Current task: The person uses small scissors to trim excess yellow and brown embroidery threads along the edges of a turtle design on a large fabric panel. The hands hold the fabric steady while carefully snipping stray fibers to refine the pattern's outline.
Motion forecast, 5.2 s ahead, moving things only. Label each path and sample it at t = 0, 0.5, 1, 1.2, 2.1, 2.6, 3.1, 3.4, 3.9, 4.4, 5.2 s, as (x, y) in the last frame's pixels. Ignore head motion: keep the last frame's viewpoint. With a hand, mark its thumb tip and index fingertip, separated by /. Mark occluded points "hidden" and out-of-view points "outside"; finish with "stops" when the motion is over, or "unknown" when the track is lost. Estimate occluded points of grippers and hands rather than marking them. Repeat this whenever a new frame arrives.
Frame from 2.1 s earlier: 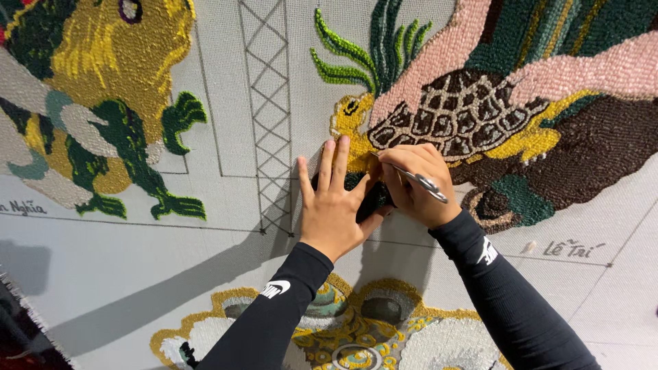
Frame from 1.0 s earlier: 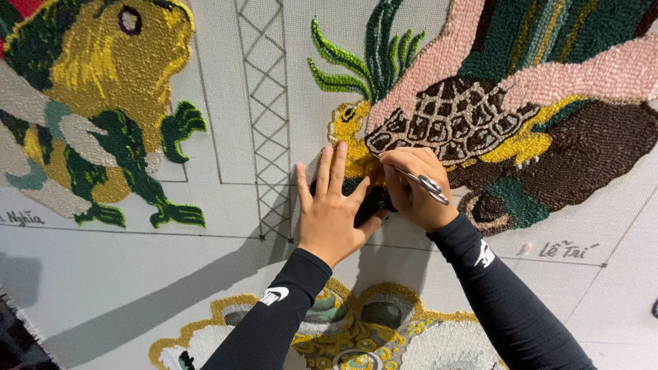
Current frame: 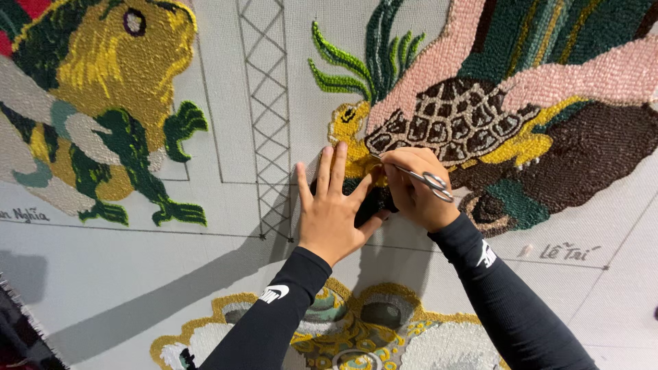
small silver scissors: (417, 177) (420, 178) (416, 178) (429, 187) (421, 190) (417, 187) (415, 183) (417, 184) (408, 181) (415, 185) (415, 185)
left hand: (385, 215)/(371, 173) (381, 213)/(367, 155) (383, 207)/(364, 152) (378, 201)/(366, 152) (369, 195)/(363, 153) (377, 207)/(375, 174) (386, 224)/(378, 192) (403, 230)/(384, 186) stops
right hand: (389, 165)/(386, 158) (392, 165)/(390, 157) (391, 167)/(389, 158) (407, 173)/(407, 166) (395, 174)/(393, 169) (393, 173)/(391, 167) (392, 172)/(390, 165) (392, 173)/(391, 164) (386, 169)/(385, 164) (391, 173)/(390, 166) (390, 173)/(389, 166)

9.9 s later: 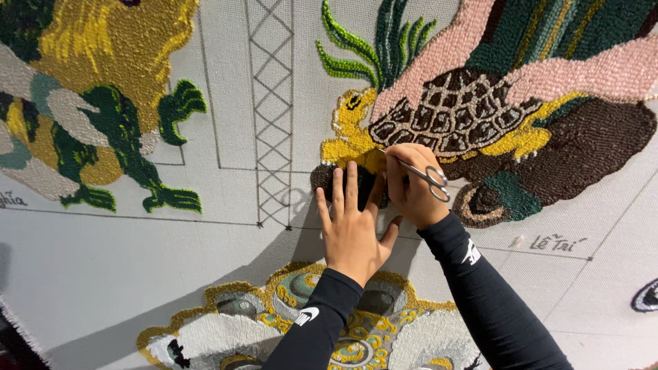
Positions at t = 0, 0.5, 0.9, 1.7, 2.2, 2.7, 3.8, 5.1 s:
small silver scissors: (416, 172) (414, 174) (416, 187) (418, 183) (417, 182) (420, 184) stops
left hand: (396, 221)/(379, 176) (395, 222)/(380, 174) (394, 224)/(381, 171) (395, 224)/(381, 175) (395, 224)/(380, 182) (395, 224)/(381, 177) (393, 226)/(376, 188) (388, 216)/(370, 164)

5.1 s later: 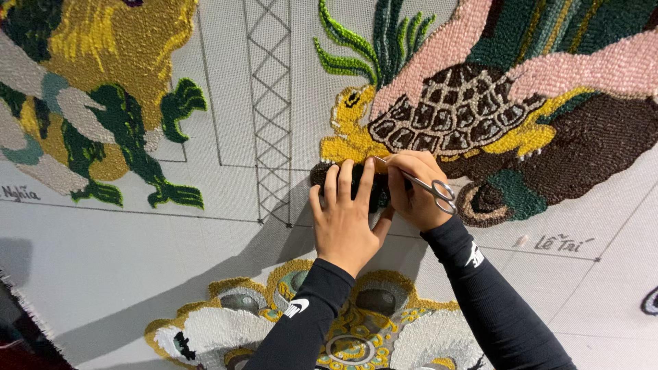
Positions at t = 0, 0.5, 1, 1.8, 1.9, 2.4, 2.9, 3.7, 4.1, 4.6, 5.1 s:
small silver scissors: (418, 182) (412, 178) (414, 182) (415, 181) (416, 181) (409, 177) (411, 176) (410, 176) (400, 175) (406, 177) (409, 180)
left hand: (386, 213)/(367, 161) (385, 211)/(366, 159) (378, 209)/(360, 157) (374, 210)/(363, 158) (374, 209)/(363, 159) (374, 211)/(366, 165) (372, 211)/(365, 164) stops
right hand: (392, 167)/(390, 159) (385, 164)/(384, 158) (385, 166)/(384, 161) (385, 165)/(385, 161) (387, 165)/(386, 160) (382, 159)/(380, 156) (383, 161)/(381, 158) (382, 161)/(379, 157) (373, 159)/(373, 156) (376, 160)/(375, 157) (382, 165)/(379, 160)

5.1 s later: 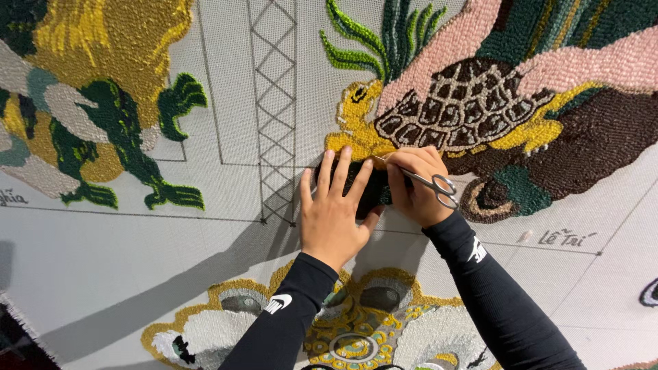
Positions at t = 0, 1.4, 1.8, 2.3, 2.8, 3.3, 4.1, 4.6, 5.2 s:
small silver scissors: (419, 179) (421, 178) (419, 176) (419, 180) (412, 179) (423, 182) (422, 178) (428, 177) (439, 183)
left hand: (376, 209)/(369, 159) (369, 209)/(362, 151) (370, 209)/(362, 151) (370, 202)/(362, 147) (372, 201)/(362, 145) (370, 199)/(362, 145) (370, 199)/(365, 145) (370, 199)/(363, 145) (374, 203)/(373, 146)
right hand: (392, 164)/(390, 159) (393, 161)/(391, 156) (388, 157)/(388, 154) (389, 162)/(388, 158) (384, 160)/(384, 158) (395, 164)/(393, 159) (392, 160)/(390, 157) (395, 158)/(395, 153) (405, 161)/(405, 157)

